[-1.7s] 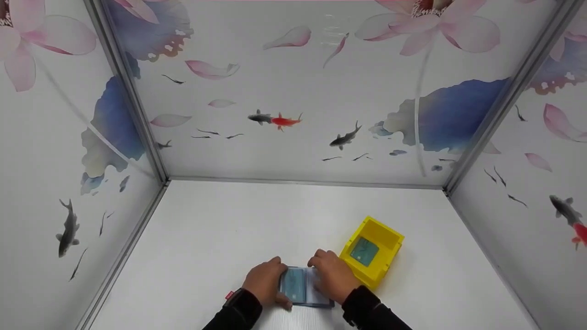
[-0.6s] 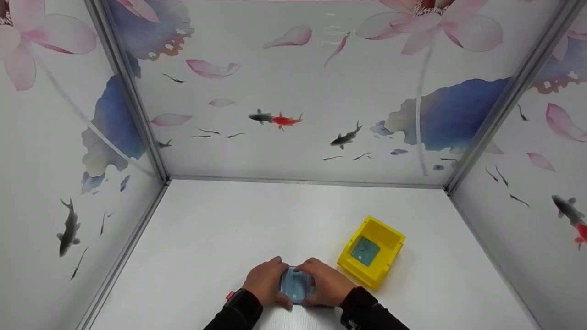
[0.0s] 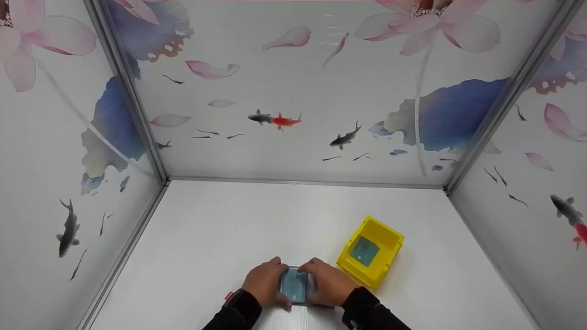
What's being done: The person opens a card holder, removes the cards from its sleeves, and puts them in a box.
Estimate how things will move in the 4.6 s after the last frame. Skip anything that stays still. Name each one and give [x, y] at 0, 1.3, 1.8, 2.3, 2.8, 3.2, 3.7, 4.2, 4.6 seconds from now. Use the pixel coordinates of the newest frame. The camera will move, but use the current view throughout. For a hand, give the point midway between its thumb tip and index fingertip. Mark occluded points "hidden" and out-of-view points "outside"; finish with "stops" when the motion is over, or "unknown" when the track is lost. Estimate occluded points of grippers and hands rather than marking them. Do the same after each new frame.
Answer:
teal card: [296, 284] [306, 284] [315, 277] [334, 257] [350, 245] [359, 240] [369, 238] [366, 241] [362, 246]
right hand: [304, 288] [308, 292] [319, 283] [337, 263] [352, 251] [363, 244] [373, 244] [370, 244] [369, 248]

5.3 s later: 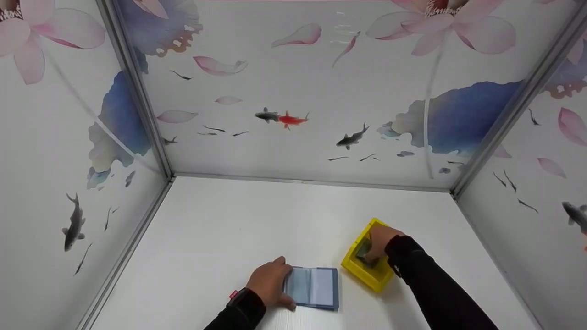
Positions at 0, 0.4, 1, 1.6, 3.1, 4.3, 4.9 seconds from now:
right hand: [374, 257] [374, 259] [374, 256] [358, 257] [297, 271] [310, 279] [314, 282]

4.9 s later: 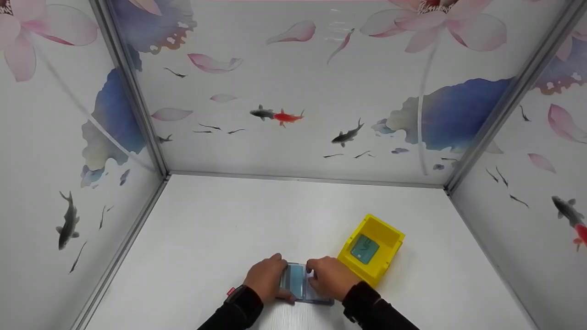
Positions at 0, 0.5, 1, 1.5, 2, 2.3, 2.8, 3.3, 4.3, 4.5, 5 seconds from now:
teal card with black stripe: [295, 281] [295, 281] [296, 282] [296, 281] [297, 281] [301, 282] [303, 282] [304, 282] [317, 277] [322, 272] [337, 257]
right hand: [310, 277] [306, 282] [301, 283] [299, 284] [298, 284] [302, 285] [302, 285] [305, 287] [318, 285] [324, 280] [342, 264]

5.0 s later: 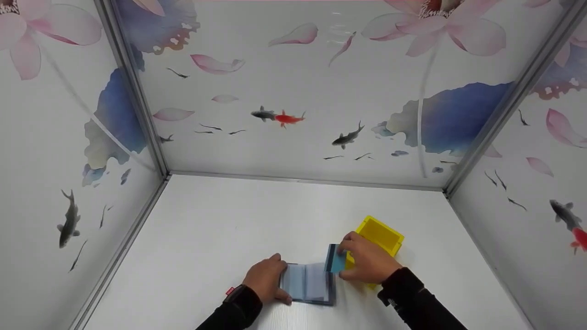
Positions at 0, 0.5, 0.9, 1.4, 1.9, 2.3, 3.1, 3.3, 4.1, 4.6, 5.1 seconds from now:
teal card with black stripe: [337, 258] [358, 242] [367, 239] [365, 242] [360, 248] stops
right hand: [342, 265] [363, 248] [373, 243] [372, 244] [369, 252] [371, 254] [371, 249] [364, 248] [318, 270] [300, 274] [301, 273]

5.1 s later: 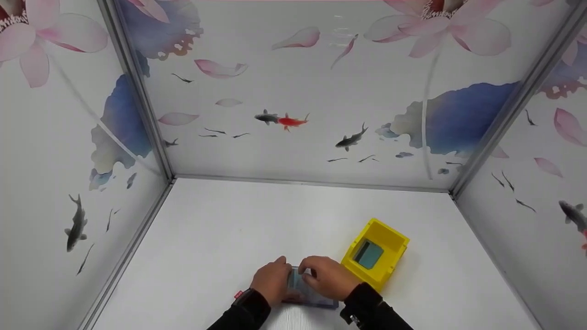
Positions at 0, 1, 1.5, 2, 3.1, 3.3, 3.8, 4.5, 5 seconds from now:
teal card with black stripe: hidden [298, 285] [298, 285] [299, 285] [302, 285] [306, 285] [306, 286] [314, 284] [327, 270]
right hand: [306, 277] [316, 284] [312, 287] [308, 286] [306, 288] [308, 289] [307, 289] [316, 290] [333, 276]

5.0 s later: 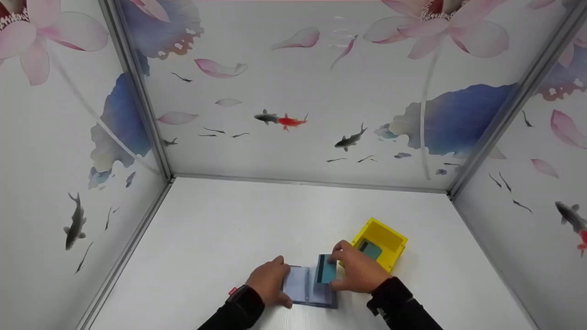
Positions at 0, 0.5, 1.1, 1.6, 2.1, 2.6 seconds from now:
teal card with black stripe: [326, 270] [350, 250] [367, 244] [365, 250] [362, 250] hidden
right hand: [331, 275] [353, 257] [374, 249] [375, 249] [373, 254] unknown

